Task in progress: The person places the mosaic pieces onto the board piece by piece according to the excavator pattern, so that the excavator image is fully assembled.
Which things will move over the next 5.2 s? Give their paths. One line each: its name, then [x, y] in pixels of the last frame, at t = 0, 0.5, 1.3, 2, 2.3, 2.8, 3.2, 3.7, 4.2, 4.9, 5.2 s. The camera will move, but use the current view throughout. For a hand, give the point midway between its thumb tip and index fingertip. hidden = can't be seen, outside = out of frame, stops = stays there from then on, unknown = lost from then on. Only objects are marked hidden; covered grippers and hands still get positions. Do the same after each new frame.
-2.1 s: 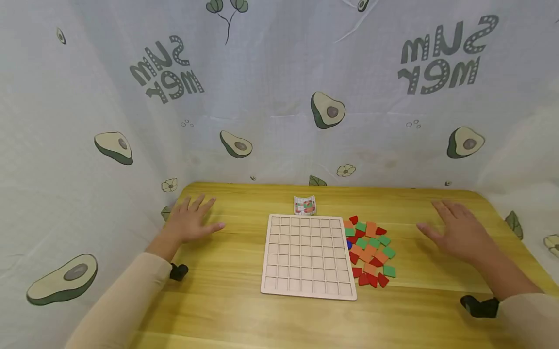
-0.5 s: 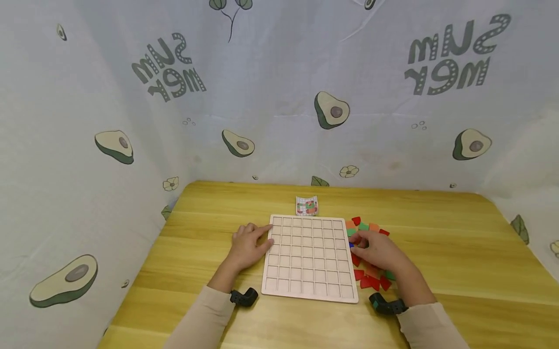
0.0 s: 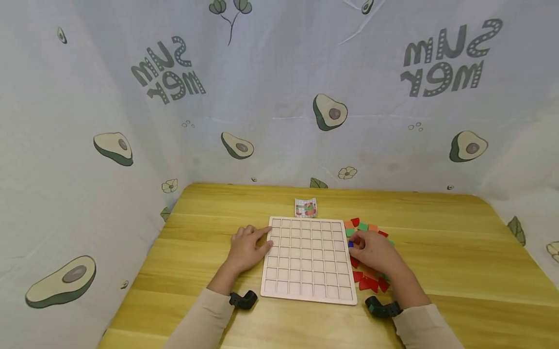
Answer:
orange square tile: [373, 229] [373, 229] [373, 229] [373, 229] [373, 229] [373, 229] [371, 234] [371, 233] [373, 233] [341, 254] [341, 254]
right hand: [360, 250] [360, 247] [351, 248] [350, 247] [350, 247] [382, 228] [385, 236] [384, 236] [384, 238] [352, 258] [353, 258]

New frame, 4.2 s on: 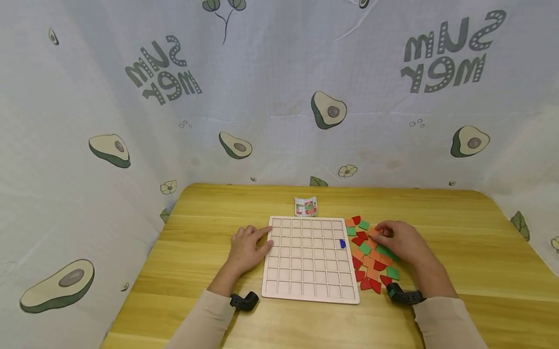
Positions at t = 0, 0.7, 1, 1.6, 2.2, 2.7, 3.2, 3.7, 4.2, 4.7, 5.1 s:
orange square tile: [374, 233] [342, 254] stops
red quarter-circle tile: [357, 241] hidden hidden [356, 240] [358, 239] [359, 238] [346, 251] [340, 263] stops
right hand: [385, 237] [352, 258] [353, 258] [369, 244] [368, 245] [368, 244] [354, 259] [354, 262] [348, 268] [349, 270] [355, 271]

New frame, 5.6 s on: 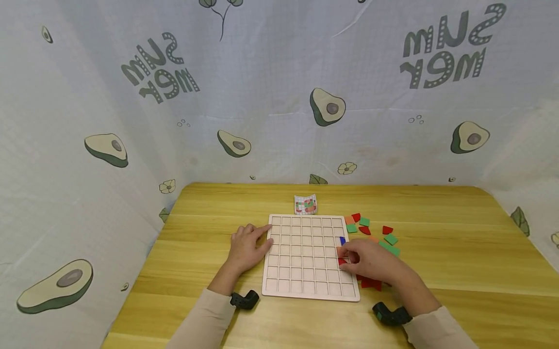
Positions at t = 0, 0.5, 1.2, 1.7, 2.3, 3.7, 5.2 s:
red quarter-circle tile: [365, 230] [366, 230] [366, 230] [363, 234] [344, 271] stops
orange square tile: hidden hidden hidden hidden [373, 241] [372, 242] [347, 253]
right hand: [352, 267] [360, 249] [374, 234] [369, 239] [352, 276] [386, 244] [360, 258]

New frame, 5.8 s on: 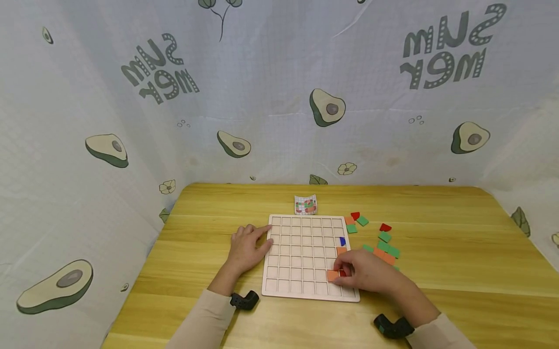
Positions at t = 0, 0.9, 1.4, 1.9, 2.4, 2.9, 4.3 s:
orange square tile: hidden [358, 255] [359, 252] [356, 249] [335, 263] stops
right hand: [346, 282] [373, 260] [371, 258] [368, 256] [347, 269] [344, 268] [366, 266]

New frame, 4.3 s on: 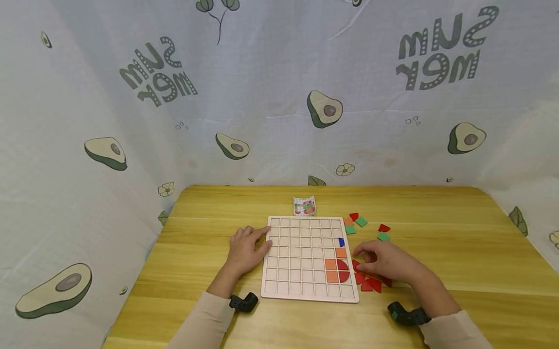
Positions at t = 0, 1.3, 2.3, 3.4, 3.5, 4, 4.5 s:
green square tile: hidden [368, 244] [328, 253] stops
green square tile: [383, 237] [383, 237] [383, 237] [383, 237] [382, 237] [379, 236] [367, 236]
right hand: [365, 267] [379, 249] [339, 257] [397, 240] [399, 240] [395, 241] [382, 241]

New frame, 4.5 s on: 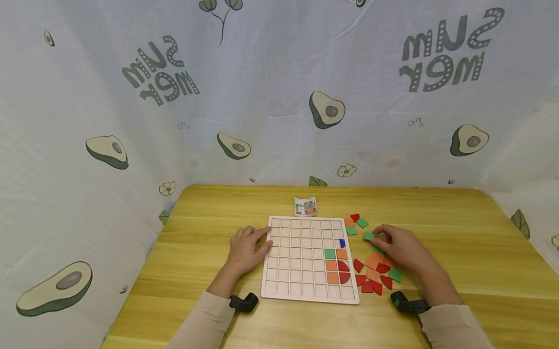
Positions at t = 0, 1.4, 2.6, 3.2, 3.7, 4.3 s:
green square tile: [369, 237] [329, 243] stops
right hand: [383, 242] [342, 246] [366, 218] stops

